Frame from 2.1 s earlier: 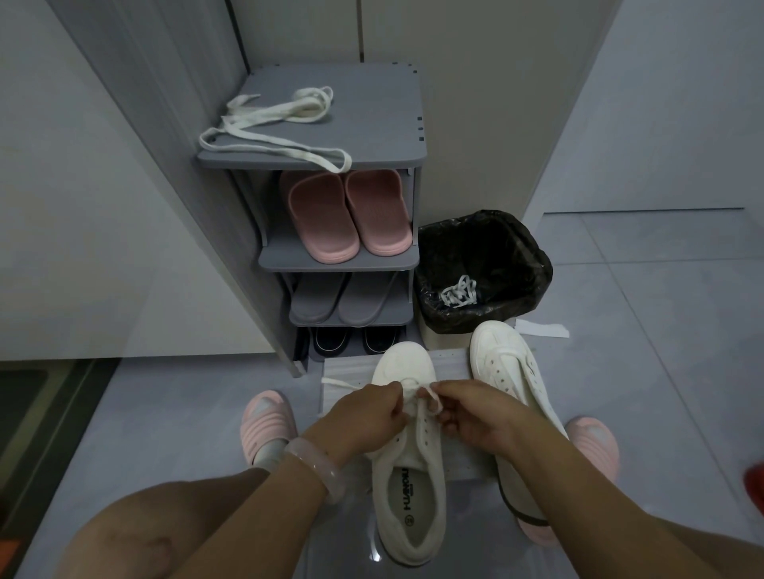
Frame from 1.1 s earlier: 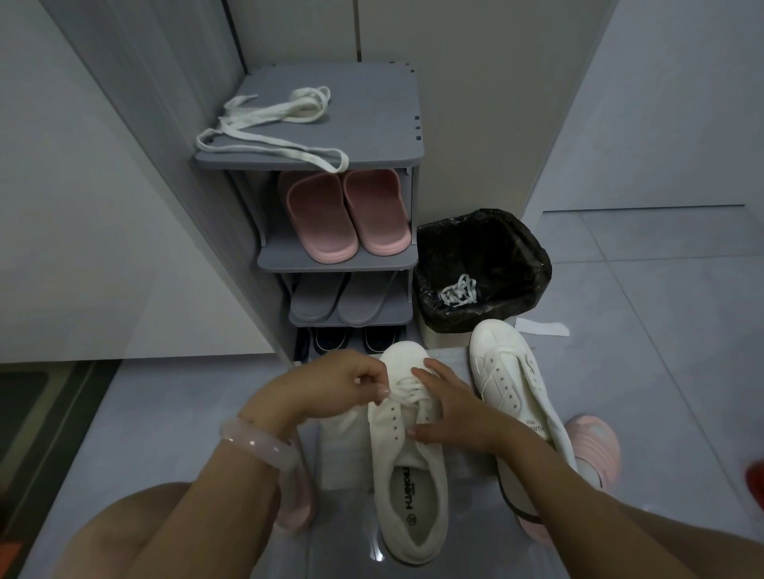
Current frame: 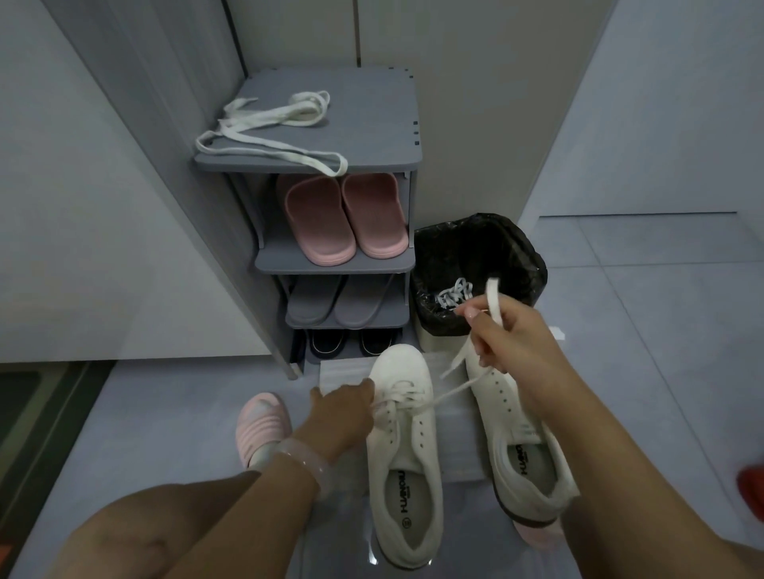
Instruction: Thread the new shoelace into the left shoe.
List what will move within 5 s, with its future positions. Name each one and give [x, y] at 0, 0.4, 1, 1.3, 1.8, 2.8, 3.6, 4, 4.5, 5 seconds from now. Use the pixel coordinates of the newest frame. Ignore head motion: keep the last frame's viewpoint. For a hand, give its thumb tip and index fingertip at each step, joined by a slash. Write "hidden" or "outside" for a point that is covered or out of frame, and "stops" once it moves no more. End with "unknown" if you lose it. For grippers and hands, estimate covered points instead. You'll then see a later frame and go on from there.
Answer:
white flat shoelace: [439, 394] [407, 402] [437, 378] [436, 379] [430, 400] [411, 387] [410, 389] [430, 386] [404, 391] [410, 397]
left hand: [365, 406]/[367, 399] [389, 375]/[397, 374] [371, 381]/[362, 406] [364, 390]/[365, 407] [367, 383]/[378, 397] [377, 409]/[382, 414] [401, 418]/[386, 394] [395, 421]/[380, 393] [398, 420]/[381, 404] [385, 416]/[376, 408]
right hand: [471, 305]/[456, 316] [404, 395]/[396, 361] [533, 301]/[520, 282] [542, 295]/[513, 284] [460, 345]/[465, 318] [409, 413]/[384, 403] [397, 413]/[388, 421] [556, 313]/[552, 311] [400, 404]/[398, 388] [452, 362]/[446, 352]

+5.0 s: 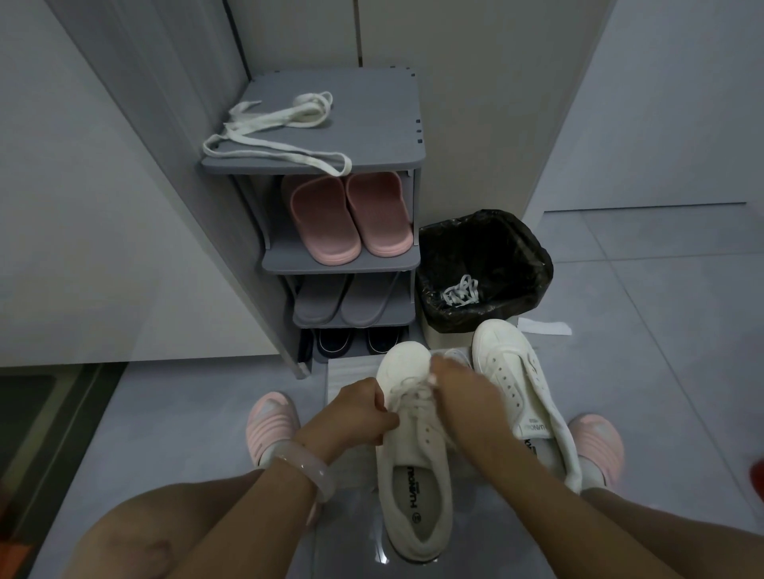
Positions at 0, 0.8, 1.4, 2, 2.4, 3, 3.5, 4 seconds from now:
white flat shoelace: [418, 394] [420, 396] [430, 395] [445, 383] [468, 390] [418, 401] [429, 351] [397, 385]
left hand: [394, 413]/[384, 406] [400, 414]/[389, 394] [410, 415]/[417, 389] [438, 410]/[442, 431] [439, 407]/[443, 394] [294, 298]/[306, 294] [421, 343]/[431, 361] [337, 312]/[351, 316]
right hand: [459, 358]/[453, 348] [447, 384]/[442, 376] [455, 357]/[455, 356] [474, 325]/[471, 314] [539, 284]/[532, 268] [541, 283]/[533, 271] [531, 275]/[525, 264] [577, 289]/[579, 276]

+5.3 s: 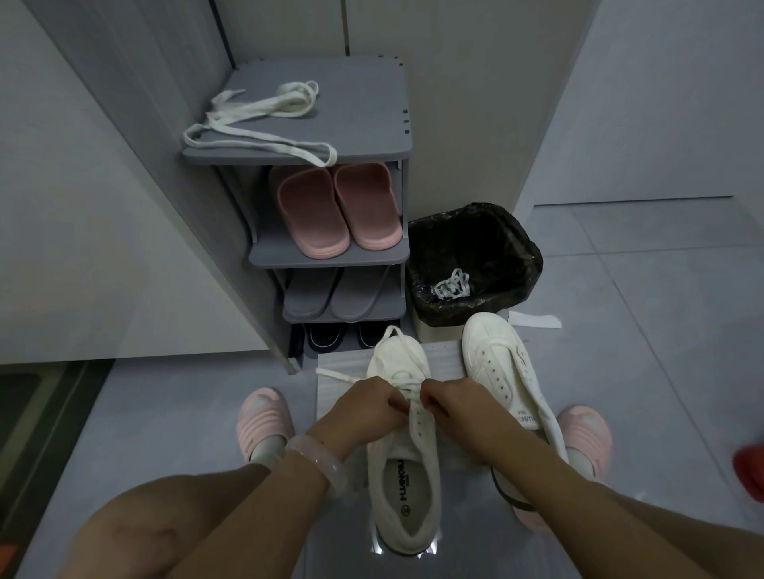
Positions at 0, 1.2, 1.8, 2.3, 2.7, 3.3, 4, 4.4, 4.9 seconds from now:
white flat shoelace: [400, 376] [394, 379] [390, 387] [403, 390] [384, 384] [402, 387] stops
left hand: [402, 413]/[414, 410] [406, 412]/[410, 416] [345, 325]/[350, 342] [399, 394]/[395, 404] [354, 316]/[357, 333] [407, 413]/[390, 415] [396, 402]/[383, 395] [398, 404]/[385, 403] [401, 385]/[390, 389]
right hand: [429, 397]/[429, 405] [406, 419]/[404, 382] [401, 434]/[410, 354] [401, 430]/[420, 343] [411, 413]/[420, 363] [420, 381]/[414, 384] [421, 381]/[416, 391] [425, 380]/[425, 383] [414, 379]/[411, 381]

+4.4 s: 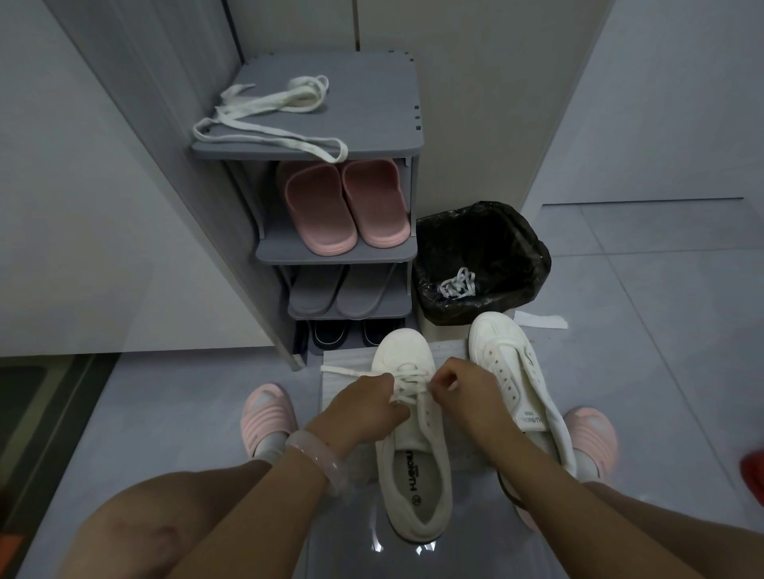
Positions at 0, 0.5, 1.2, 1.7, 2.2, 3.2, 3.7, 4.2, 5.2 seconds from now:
white flat shoelace: [411, 383] [413, 386] [422, 387] [408, 383] [405, 380] [419, 378] [425, 367] [448, 368] [422, 367]
left hand: [404, 402]/[391, 401] [407, 383]/[396, 387] [415, 389]/[412, 382] [407, 380]/[399, 384] [397, 379]/[392, 388] [397, 349]/[397, 350] [370, 360]/[370, 379] [427, 346]/[431, 315] [383, 377]/[397, 384]
right hand: [432, 379]/[431, 382] [421, 377]/[418, 379] [443, 375]/[432, 370] [413, 427]/[416, 359] [412, 427]/[414, 360] [444, 373]/[437, 339] [504, 282]/[500, 279] [457, 301]/[430, 300] [451, 319]/[450, 271]

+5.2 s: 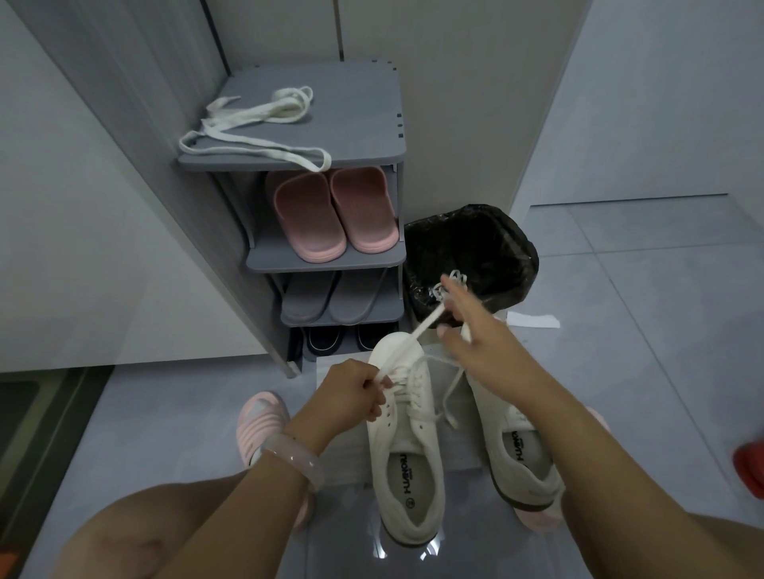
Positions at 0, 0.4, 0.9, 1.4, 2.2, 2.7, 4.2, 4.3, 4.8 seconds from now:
white flat shoelace: [412, 370] [408, 369] [409, 369] [411, 370] [430, 378] [399, 384] [404, 393] stops
left hand: [375, 382]/[389, 389] [386, 404]/[373, 407] [379, 400]/[371, 412] [405, 404]/[389, 397] [385, 417]/[379, 391] [395, 419]/[386, 402] [382, 387]/[379, 387] [379, 381]/[378, 380] [408, 417]/[386, 408]
right hand: [439, 323]/[436, 275] [418, 383]/[409, 385] [405, 409]/[396, 415] [396, 401]/[393, 397] [573, 297]/[572, 293] [414, 392]/[411, 381] [417, 405]/[425, 411] [418, 405]/[426, 412] [424, 391]/[433, 400]

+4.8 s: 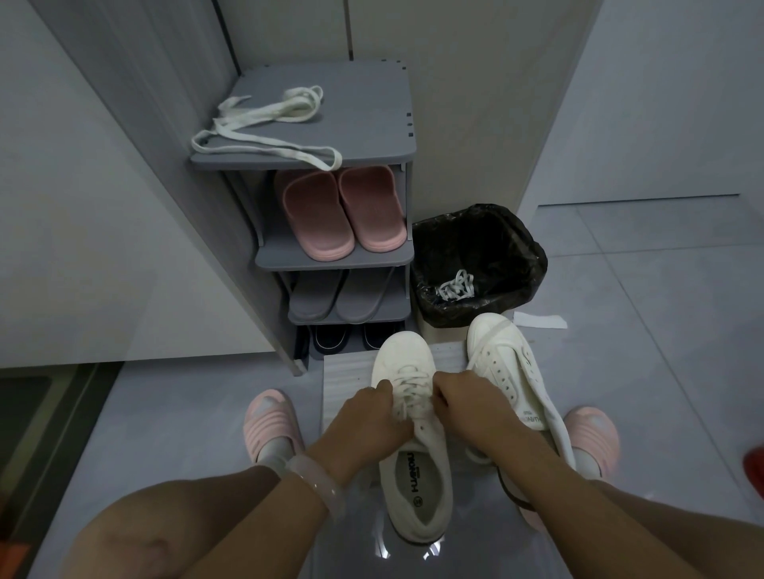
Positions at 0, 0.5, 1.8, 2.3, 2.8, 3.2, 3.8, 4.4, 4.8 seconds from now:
white flat shoelace: [414, 392] [424, 384] [460, 377] [409, 382] [433, 369] [400, 364] [406, 374] stops
left hand: [415, 415]/[393, 406] [407, 414]/[401, 386] [433, 380]/[411, 406] [349, 339]/[352, 334] [430, 377]/[434, 396] [354, 310]/[368, 308] [403, 412]/[414, 411] [398, 403]/[425, 384] [411, 401]/[426, 388]
right hand: [432, 389]/[440, 398] [452, 352]/[447, 355] [558, 299]/[562, 278] [469, 330]/[446, 297] [495, 307]/[496, 269] [486, 319]/[490, 301] [442, 400]/[434, 402] [437, 396]/[433, 400] [435, 392]/[437, 398]

